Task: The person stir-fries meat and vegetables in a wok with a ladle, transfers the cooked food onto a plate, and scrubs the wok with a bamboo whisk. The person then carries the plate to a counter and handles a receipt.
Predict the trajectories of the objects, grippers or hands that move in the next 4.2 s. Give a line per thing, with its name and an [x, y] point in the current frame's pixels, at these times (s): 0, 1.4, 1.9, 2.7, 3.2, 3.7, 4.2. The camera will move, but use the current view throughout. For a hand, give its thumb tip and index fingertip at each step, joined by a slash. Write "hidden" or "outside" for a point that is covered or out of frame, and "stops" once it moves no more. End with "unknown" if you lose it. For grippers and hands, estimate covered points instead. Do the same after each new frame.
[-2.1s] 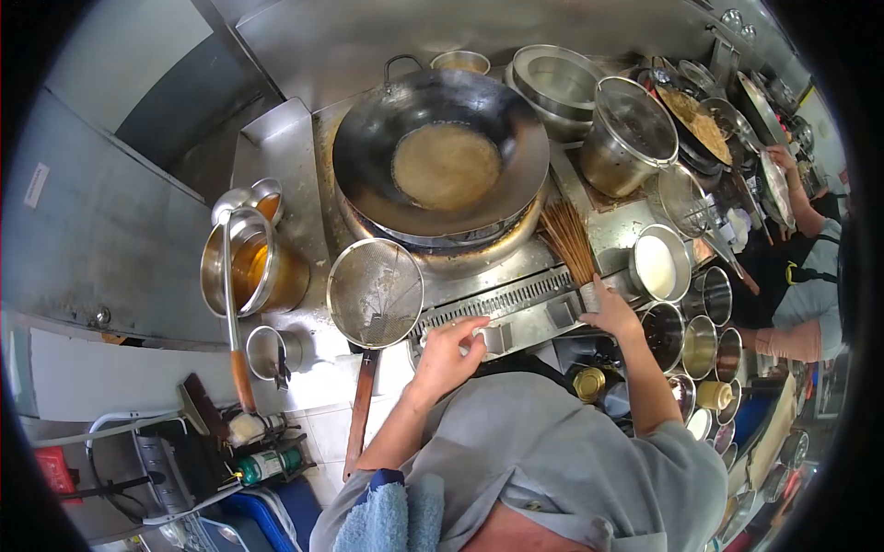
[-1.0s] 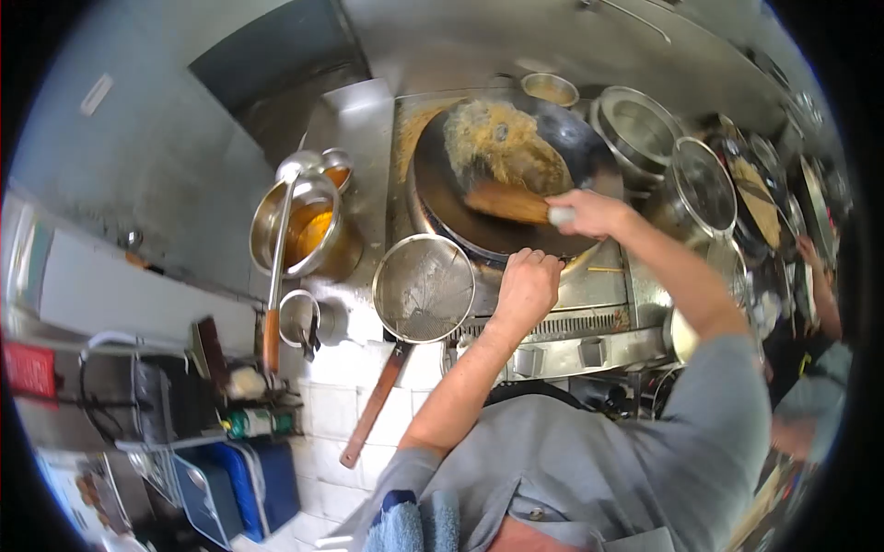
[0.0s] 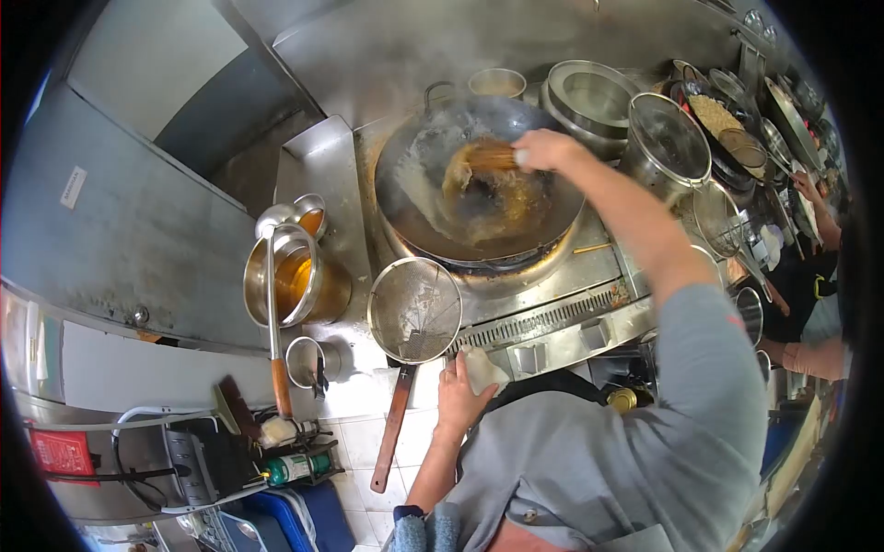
large black wok: [479, 179] [479, 179] [479, 179] [448, 174] stops
bamboo whisk: [495, 159] [485, 225] [453, 155] [577, 238] [611, 269] [610, 261] [559, 151]
folded white cloth: [485, 370] [521, 276] [528, 261] [456, 281] [459, 288] [471, 300] [475, 312]
left hand: [491, 384]/[457, 351] [492, 258]/[516, 262] [512, 245]/[525, 245] [450, 266]/[444, 255] [453, 277]/[444, 261] [462, 289]/[448, 276] [470, 301]/[448, 290]
right hand: [526, 170]/[519, 158] [560, 238]/[530, 212] [495, 184]/[490, 175] [609, 306]/[614, 279] [641, 327]/[642, 306] [633, 326]/[642, 297] [611, 256]/[626, 206]

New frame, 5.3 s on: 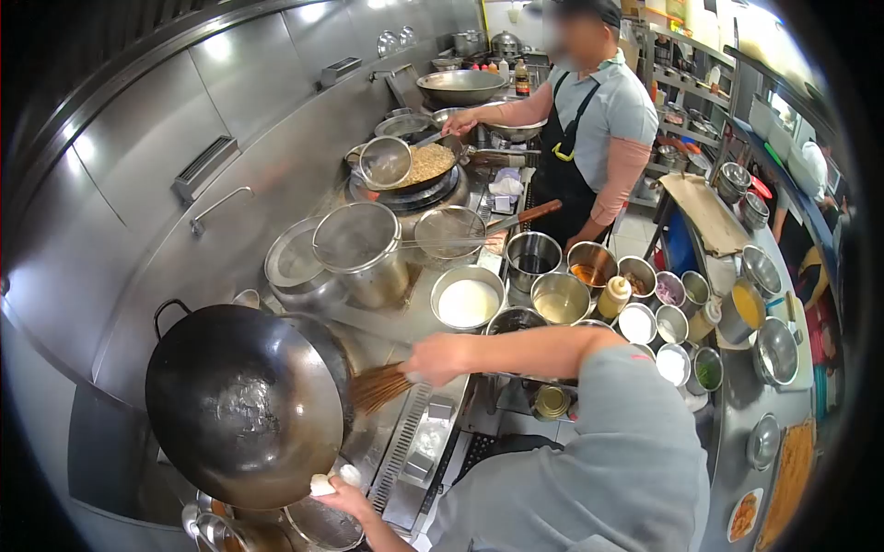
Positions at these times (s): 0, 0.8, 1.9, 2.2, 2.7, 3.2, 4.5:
large black wok: [245, 404] [291, 389] [337, 436] [337, 436] hidden hidden hidden
bamboo whisk: [384, 384] [415, 362] [415, 365] [415, 365] [415, 365] hidden hidden
folded white cloth: [336, 482] [311, 458] [373, 490] [407, 511] hidden hidden hidden
left hand: [330, 478]/[308, 478] [292, 451]/[299, 444] [369, 479]/[371, 473] [422, 507]/[403, 502] [541, 503]/[527, 489] [556, 494]/[552, 473] outside
right hand: [426, 384]/[402, 369] [449, 369]/[439, 341] [601, 474]/[599, 446] [648, 423]/[641, 424] [674, 422]/[671, 433] [649, 522]/[650, 516] unknown

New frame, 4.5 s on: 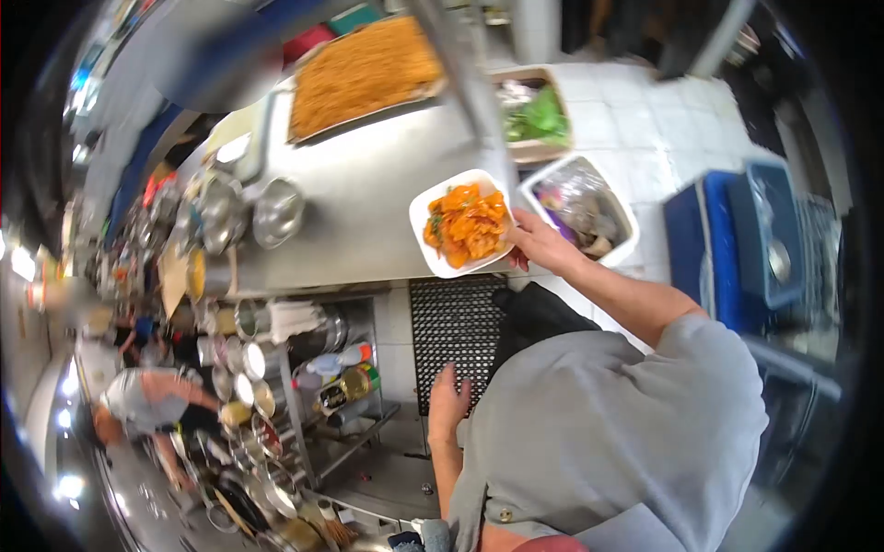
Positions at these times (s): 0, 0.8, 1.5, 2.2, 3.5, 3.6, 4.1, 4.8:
white plate of stir-fry: [464, 224] [735, 188] [687, 46] outside outside stops
left hand: [467, 380]/[452, 365] [431, 42]/[383, 45] outside outside outside outside [286, 63]/[286, 67] outside
right hand: [506, 232]/[498, 227] [747, 210]/[741, 211] [708, 63]/[702, 65] outside outside outside outside outside

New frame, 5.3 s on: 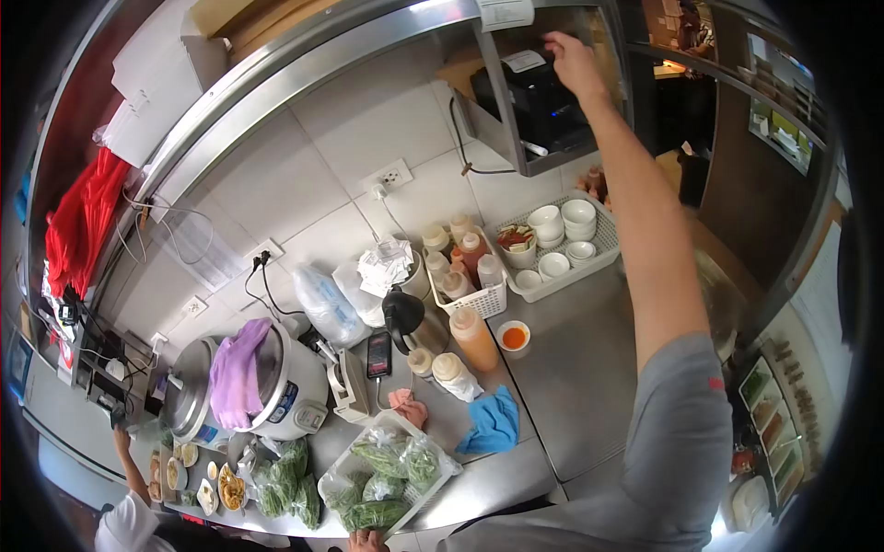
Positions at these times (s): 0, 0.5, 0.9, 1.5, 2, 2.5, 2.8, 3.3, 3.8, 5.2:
paper receipt: [524, 61] [523, 51] [550, 77] [526, 258] [400, 435] [301, 125] [386, 55] [400, 34] hidden hidden
paper receipt: hidden hidden [529, 51] [515, 287] [361, 404] [295, 439] [302, 481] [308, 500] outside hidden
left hand: [377, 544]/[379, 532] [383, 543]/[379, 528] [386, 547]/[377, 528] [420, 502]/[428, 492] [353, 404]/[389, 392] [304, 440]/[310, 432] [318, 492]/[317, 485] [321, 511]/[320, 503] outside/[239, 550] unknown
right hand: [558, 47]/[547, 36] [522, 34]/[523, 22] [564, 57]/[556, 48] [555, 239]/[550, 218] [414, 436]/[398, 427] [348, 113]/[330, 100] [407, 48]/[399, 29] [419, 16]/[417, 3] [369, 5]/outside outside

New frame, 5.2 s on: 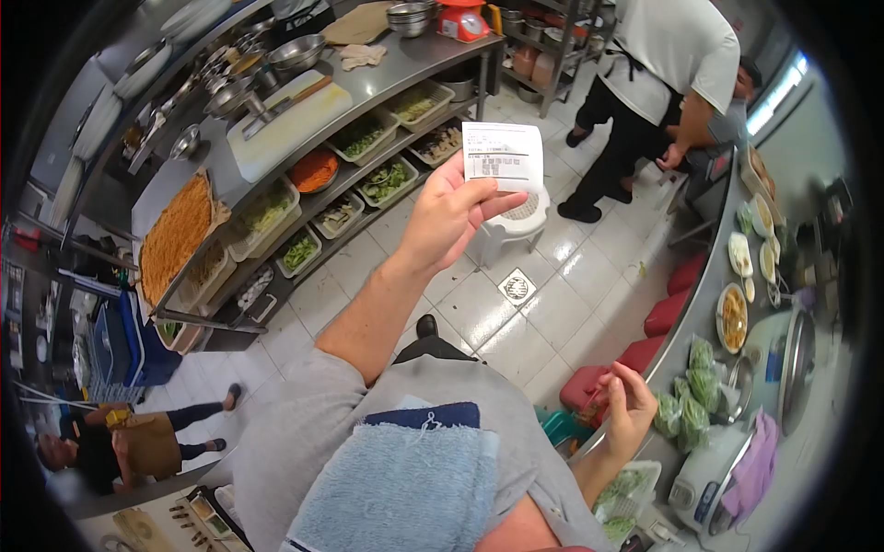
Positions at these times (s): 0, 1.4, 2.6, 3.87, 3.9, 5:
paper receipt: [503, 157] [426, 76] [351, 54] outside outside hidden
left hand: [496, 181]/[508, 147] [420, 84]/[426, 74] [343, 60]/[351, 56] [324, 94]/[324, 97] stops
right hand: [613, 380]/[615, 365] [512, 184]/[501, 182] [369, 45]/[360, 52] outside outside outside

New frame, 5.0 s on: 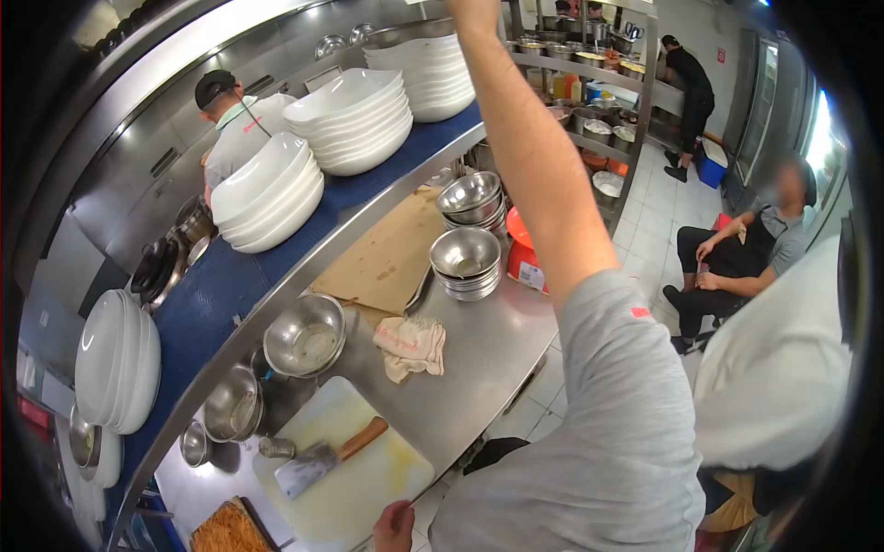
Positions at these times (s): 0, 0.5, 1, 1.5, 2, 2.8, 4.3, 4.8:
left hand: [411, 513]/[405, 504] [394, 539]/[388, 528] outside outside outside unknown

